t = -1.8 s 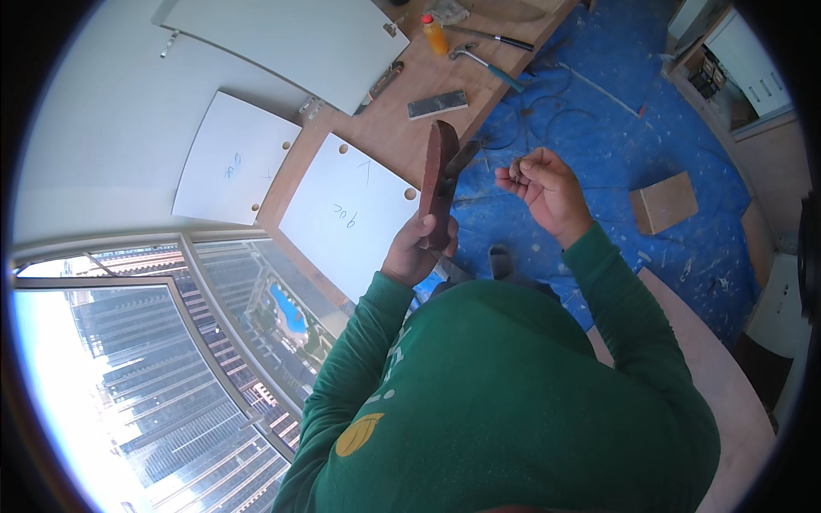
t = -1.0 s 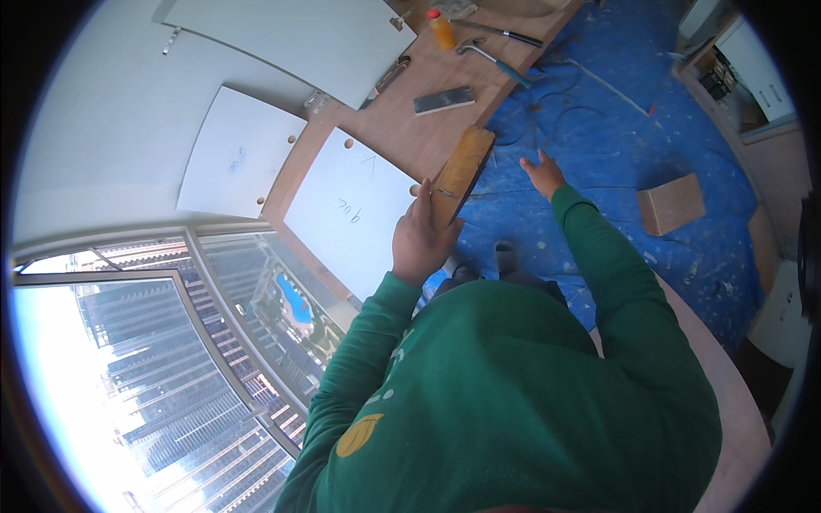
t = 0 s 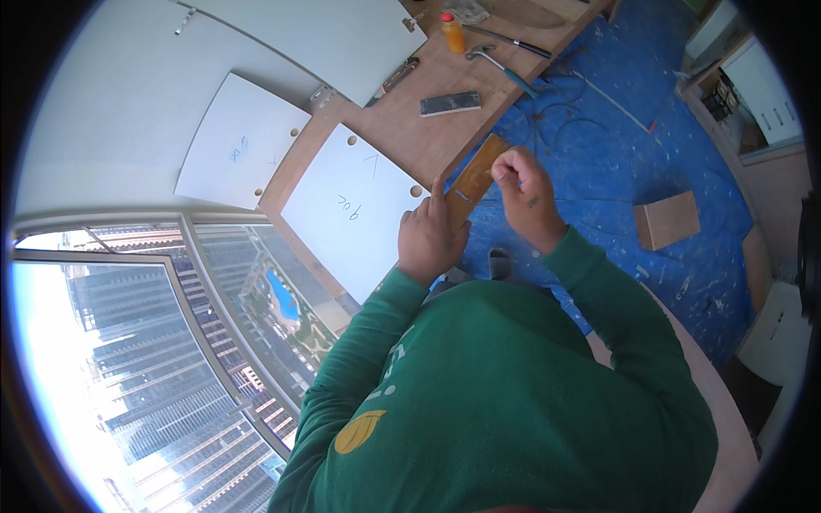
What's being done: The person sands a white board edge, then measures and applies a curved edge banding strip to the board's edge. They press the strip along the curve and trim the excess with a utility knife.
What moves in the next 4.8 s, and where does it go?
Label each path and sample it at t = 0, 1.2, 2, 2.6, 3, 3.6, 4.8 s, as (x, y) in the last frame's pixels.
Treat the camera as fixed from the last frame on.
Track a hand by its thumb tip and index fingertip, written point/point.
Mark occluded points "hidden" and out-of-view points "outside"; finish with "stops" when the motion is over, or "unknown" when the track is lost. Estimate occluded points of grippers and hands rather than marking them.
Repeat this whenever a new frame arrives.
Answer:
wooden hand plane: (471, 182) (460, 171) (453, 172) (373, 142) (443, 88) (500, 20) (497, 26)
left hand: (463, 228)/(434, 178) (438, 209)/(458, 197) (440, 217)/(426, 173) (389, 160)/(387, 150) (383, 216)/(383, 222) (485, 322)/(481, 325) (495, 297)/(494, 295)
right hand: (496, 168)/(501, 172) (473, 225)/(472, 212) (483, 197)/(473, 158) (442, 164)/(416, 133) (478, 118)/(482, 117) (509, 38)/(524, 38) (512, 40)/(521, 44)

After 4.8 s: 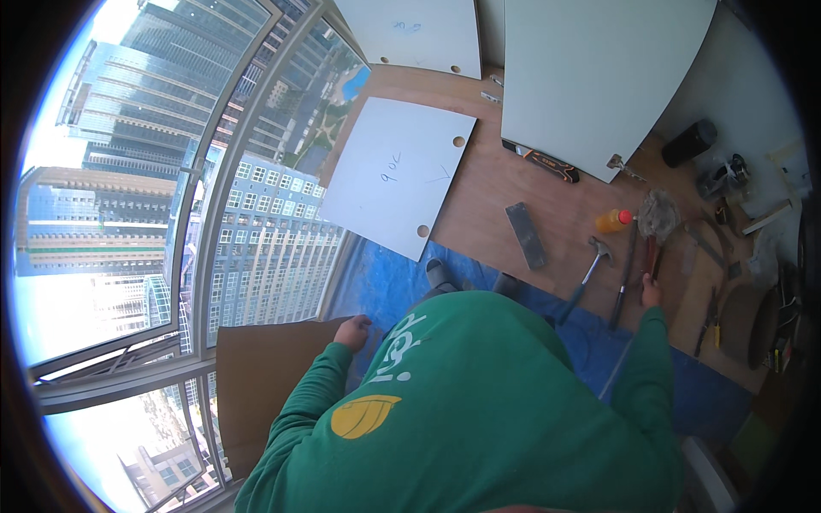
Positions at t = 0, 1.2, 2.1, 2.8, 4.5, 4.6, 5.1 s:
wooden hand plane: (652, 254) (650, 272) stops
long brown edge banding strip: (680, 263) (680, 263) (680, 263) (680, 263) (749, 117) (715, 129) (576, 219)
left hand: (364, 326)/(368, 323) (418, 273)/(417, 275) (382, 148)/(371, 133) (410, 254)/(420, 261) (645, 372)/(668, 344) (651, 355)/(687, 304) (380, 105)/(410, 85)
right hand: (642, 270)/(643, 276) (578, 321)/(583, 330) (495, 347)/(499, 358) (560, 339)/(562, 345) unknown

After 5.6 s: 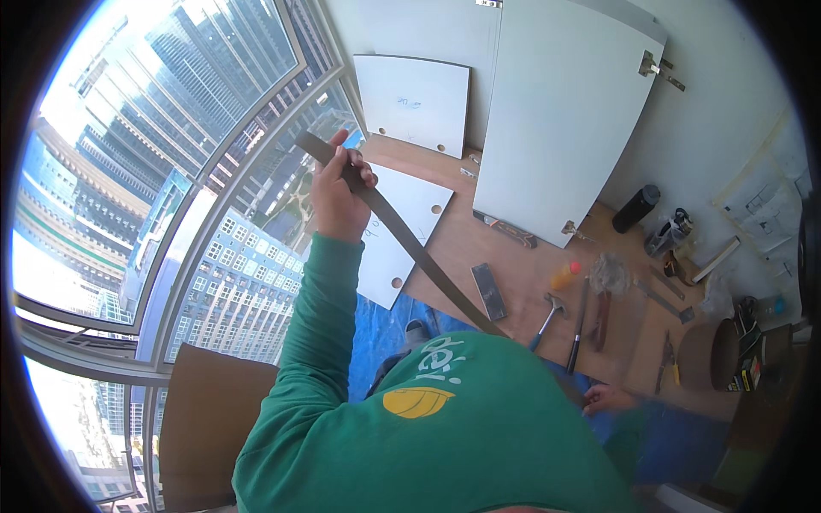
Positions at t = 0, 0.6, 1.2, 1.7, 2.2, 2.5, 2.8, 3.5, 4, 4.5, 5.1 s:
long brown edge banding strip: (439, 278) (448, 276) (409, 233) (394, 301) (399, 338) (413, 343) (395, 338) (395, 285) (454, 295) (429, 301) (389, 308)
left hand: (342, 147)/(349, 132) (328, 134)/(402, 109) (212, 204)/(230, 193) (227, 311)/(237, 308) (253, 306)/(260, 307) (265, 306)/(273, 308) (254, 304)/(261, 306) (282, 325)/(287, 327) (308, 344)/(315, 349) (303, 332)/(310, 340) (221, 249)/(232, 244)
right hand: (584, 412)/(583, 402) (552, 399)/(549, 390) (599, 331)/(595, 324) (564, 307)/(562, 313) (514, 382)/(515, 388) (513, 411)/(512, 408) (494, 413)/(496, 397) (361, 293)/(345, 291) (351, 236)/(370, 229) (283, 280)/(306, 259) (272, 303)/(283, 278)

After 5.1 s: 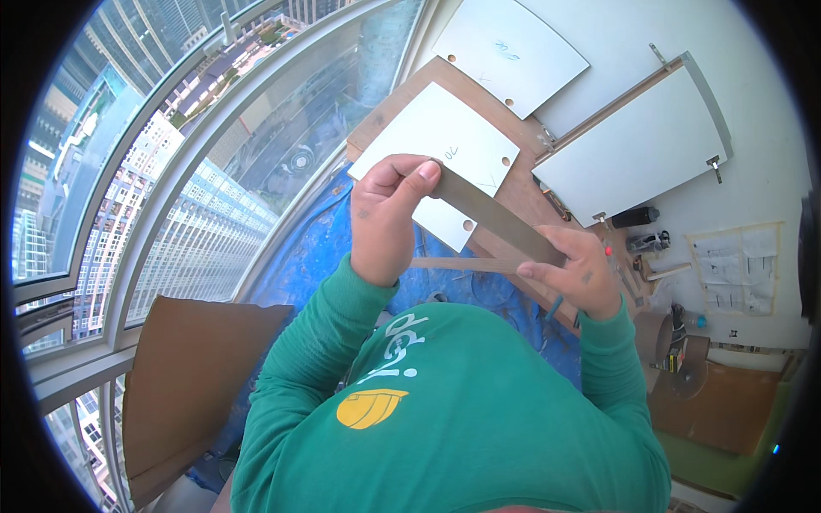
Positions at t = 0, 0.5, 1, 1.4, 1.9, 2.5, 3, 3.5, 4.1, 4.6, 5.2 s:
long brown edge banding strip: (516, 267) (508, 269) (496, 276) (490, 276) (550, 257) (493, 245) (448, 231) (423, 232) (393, 233) (391, 251) (386, 261)
left hand: (430, 168)/(438, 164) (406, 172)/(413, 180) (385, 175)/(393, 179) (359, 162)/(367, 167) (380, 203)/(396, 234) (354, 227)/(360, 229) (312, 222)/(323, 218) (292, 209)/(313, 207) (290, 206)/(316, 205) (259, 215)/(278, 206) (260, 211)/(281, 210)
right hand: (521, 272)/(525, 238) (513, 271)/(509, 235) (498, 265)/(489, 228) (500, 270)/(492, 231) (610, 213)/(599, 182) (650, 214)/(621, 193) (636, 233)/(622, 221) (638, 251)/(620, 242) (604, 266)/(602, 266) (600, 282)/(590, 286) (581, 283)/(566, 284)

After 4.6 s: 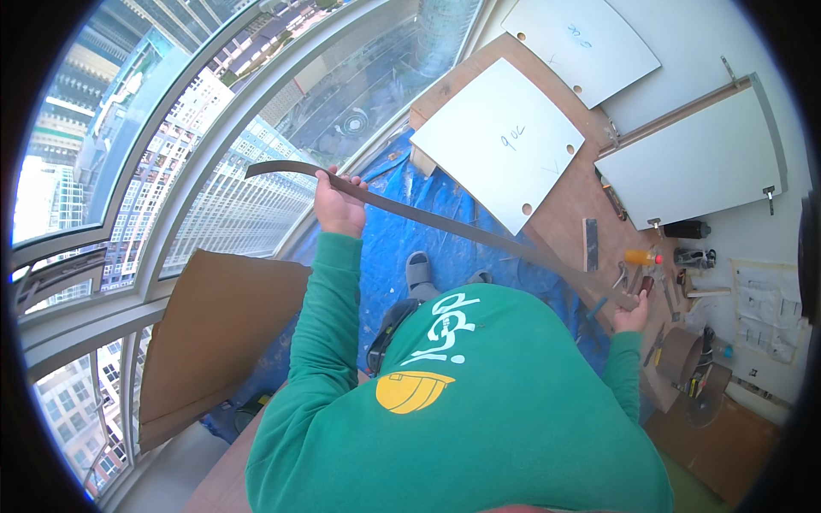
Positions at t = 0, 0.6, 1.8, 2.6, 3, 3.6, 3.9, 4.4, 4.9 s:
long brown edge banding strip: (449, 226) (442, 235) (459, 273) (451, 262) (442, 238) (494, 243) (486, 240) (496, 247) (494, 245)
left hand: (315, 174)/(335, 167) (317, 170)/(338, 171) (318, 183)/(336, 183) (318, 185)/(329, 185) (319, 159)/(339, 166) (464, 166)/(480, 188) (426, 173)/(439, 184) (437, 182)/(438, 188) (424, 178)/(422, 178)
right hand: (646, 291)/(636, 292) (628, 287)/(613, 286) (628, 257)/(606, 258) (631, 255)/(612, 257) (629, 316)/(616, 318) (530, 283)/(528, 260) (524, 282)/(518, 276) (552, 296)/(546, 288) (569, 316)/(563, 307)

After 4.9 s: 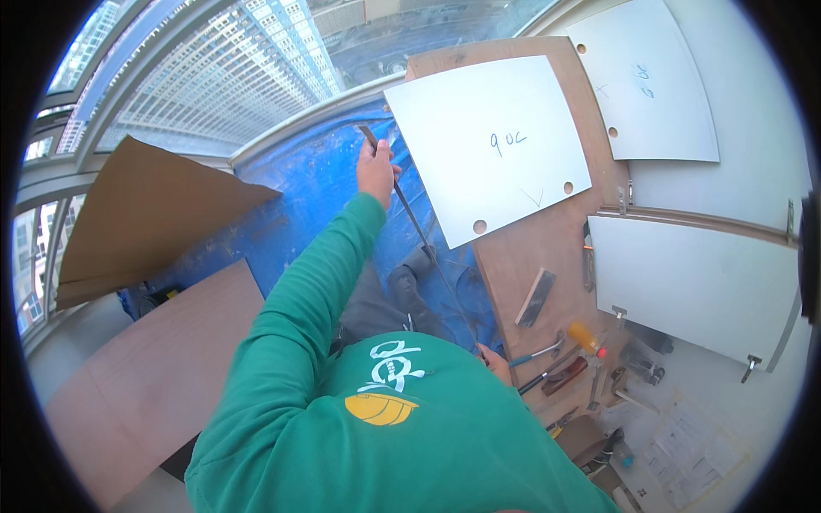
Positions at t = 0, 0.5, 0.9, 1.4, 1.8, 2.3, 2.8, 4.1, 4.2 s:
long brown edge banding strip: (427, 248) (422, 207) (436, 203) stops
left hand: (381, 140)/(382, 140) (391, 111)/(391, 114) (400, 99)/(404, 108) (398, 101)/(400, 108) (397, 98)/(402, 108) stops

